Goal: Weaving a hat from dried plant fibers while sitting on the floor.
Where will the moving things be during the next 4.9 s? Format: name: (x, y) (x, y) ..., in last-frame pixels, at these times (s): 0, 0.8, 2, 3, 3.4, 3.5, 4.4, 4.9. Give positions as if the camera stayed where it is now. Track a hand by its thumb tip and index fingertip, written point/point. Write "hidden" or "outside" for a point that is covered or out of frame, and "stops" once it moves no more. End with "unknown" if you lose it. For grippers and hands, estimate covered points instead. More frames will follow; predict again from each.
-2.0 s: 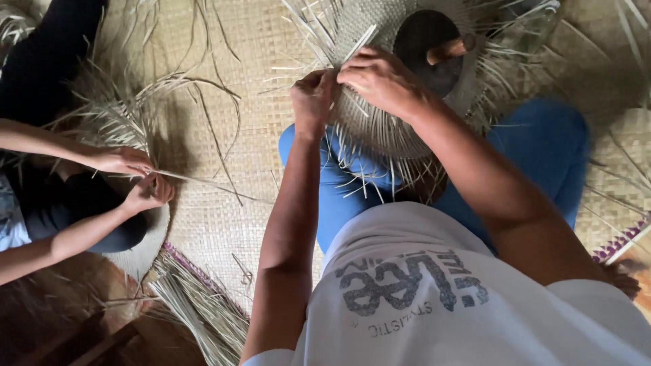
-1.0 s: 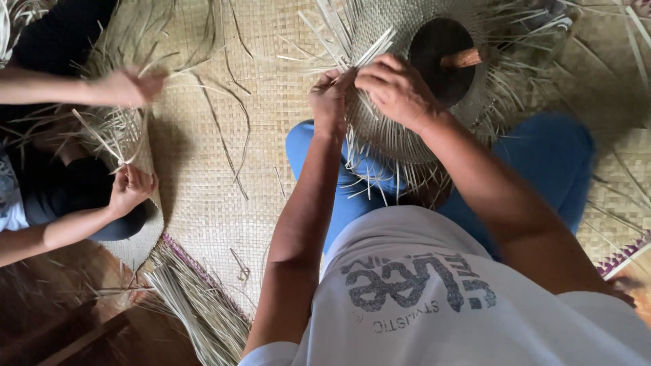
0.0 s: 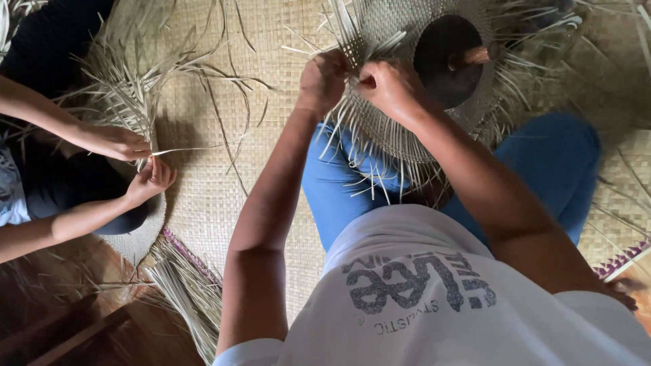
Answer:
left hand: (338, 67)/(341, 69) (349, 73)/(350, 70) (354, 66)/(355, 62) (356, 68)/(354, 65) (355, 60)/(352, 57) (355, 63)/(353, 61) (347, 61)/(345, 66) (333, 56)/(342, 61)
right hand: (361, 87)/(364, 80) (380, 54)/(378, 53) (336, 32)/(335, 35) (345, 26)/(339, 27) (366, 47)/(352, 44) (370, 56)/(361, 54) (343, 83)/(338, 76) (362, 90)/(364, 82)

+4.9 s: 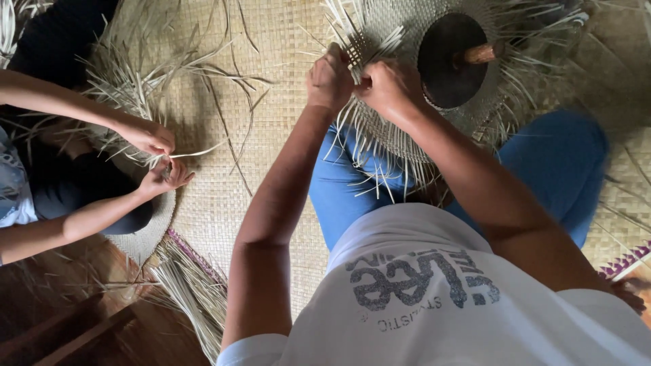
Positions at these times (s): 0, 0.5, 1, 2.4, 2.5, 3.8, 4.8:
left hand: (335, 58)/(344, 62) (357, 73)/(352, 68) (353, 68)/(353, 65) (357, 58)/(360, 61) (359, 61)/(360, 61) (359, 56)/(358, 48) (351, 67)/(348, 68)
right hand: (364, 91)/(366, 83) (372, 61)/(371, 66) (387, 50)/(387, 51) (372, 66)/(364, 66) (370, 59)/(365, 64) (357, 49)/(359, 47) (369, 45)/(364, 51)

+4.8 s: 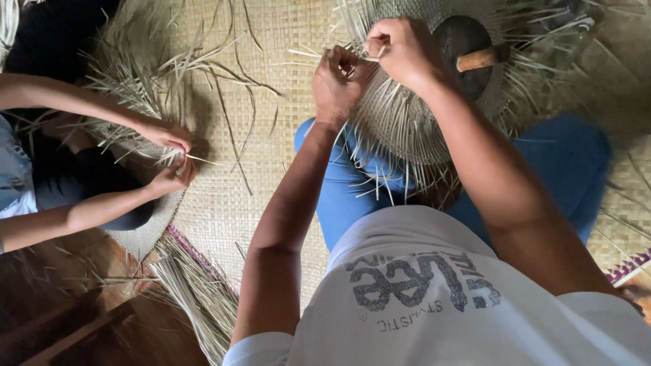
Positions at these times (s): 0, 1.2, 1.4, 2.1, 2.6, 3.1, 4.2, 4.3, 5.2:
left hand: (358, 66)/(355, 67) (361, 58)/(363, 57) (359, 57)/(363, 58) (363, 59)/(361, 51) (361, 56)/(362, 51) (366, 54)/(365, 47) (361, 51)/(357, 57) (359, 56)/(358, 58) (356, 56)/(359, 53)
right hand: (376, 43)/(372, 50) (365, 41)/(365, 37) (372, 57)/(372, 64) (369, 41)/(363, 35) (376, 63)/(369, 63) (373, 26)/(369, 31) (353, 63)/(349, 49) (367, 66)/(370, 62) (385, 36)/(382, 40)

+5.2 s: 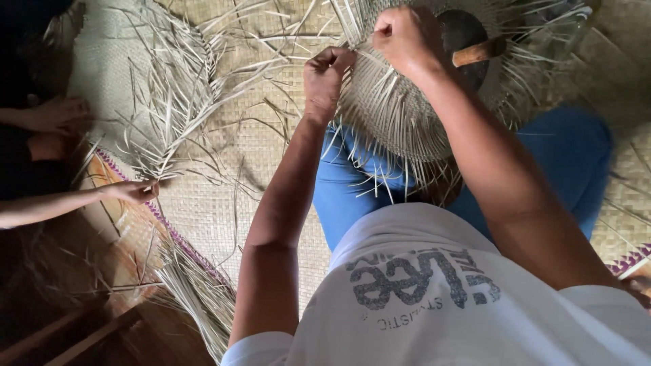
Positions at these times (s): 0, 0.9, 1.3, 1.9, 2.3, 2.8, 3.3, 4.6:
partly woven straw hat: (419, 71) (425, 72) (422, 72) (425, 68) (428, 75) (438, 68) (430, 56) (429, 84)
dark round weight with wooden handle: (458, 56) (458, 56) (458, 56) (458, 56) (458, 56) (458, 56) (458, 56) (461, 70)
left hand: (352, 58)/(355, 54) (350, 58)/(351, 51) (356, 58)/(359, 62) (353, 48)/(358, 55) (358, 57)/(360, 53) (360, 44)/(362, 59) (356, 35)/(355, 43) (365, 107)/(366, 110)
right hand: (381, 37)/(377, 41) (365, 52)/(360, 53) (365, 51)/(363, 56) (371, 57)/(365, 54) (360, 23)/(360, 31) (372, 60)/(378, 69) (497, 77)/(513, 66) (466, 81)/(481, 80)

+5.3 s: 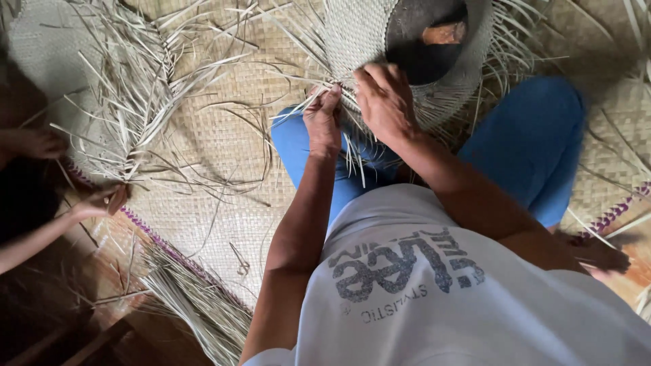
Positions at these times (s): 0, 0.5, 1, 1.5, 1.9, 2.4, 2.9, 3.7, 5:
left hand: (334, 90)/(332, 92) (339, 90)/(337, 92) (337, 94)/(336, 88) (335, 96)/(330, 94) (336, 90)/(338, 90) (319, 81)/(322, 92) (314, 96)/(322, 91) (321, 101)/(317, 102) (321, 99)/(322, 95)
right hand: (361, 86)/(357, 70) (396, 88)/(391, 43) (377, 85)/(371, 44) (333, 98)/(321, 85) (334, 86)/(330, 77) (312, 139)/(313, 139) (360, 8)/outside (322, 87)/(323, 94) (340, 50)/(348, 66)

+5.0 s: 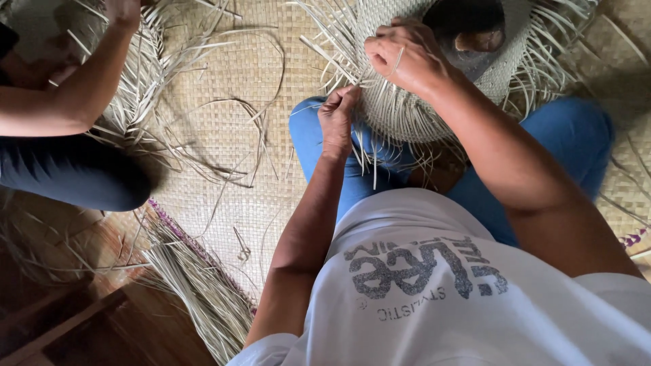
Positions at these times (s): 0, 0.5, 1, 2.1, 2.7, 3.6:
partly woven straw hat: (439, 55) (447, 48) (451, 43) (443, 47) (439, 53) (436, 49)
left hand: (354, 93)/(356, 89) (359, 90)/(361, 86) (360, 84)/(366, 87) (357, 83)/(354, 80) (358, 80)/(352, 82) (354, 73)/(356, 74)
right hand: (381, 46)/(386, 62) (357, 75)/(364, 78) (361, 81)/(362, 86) (355, 61)/(361, 72) (362, 79)/(360, 75) (450, 34)/(472, 33)

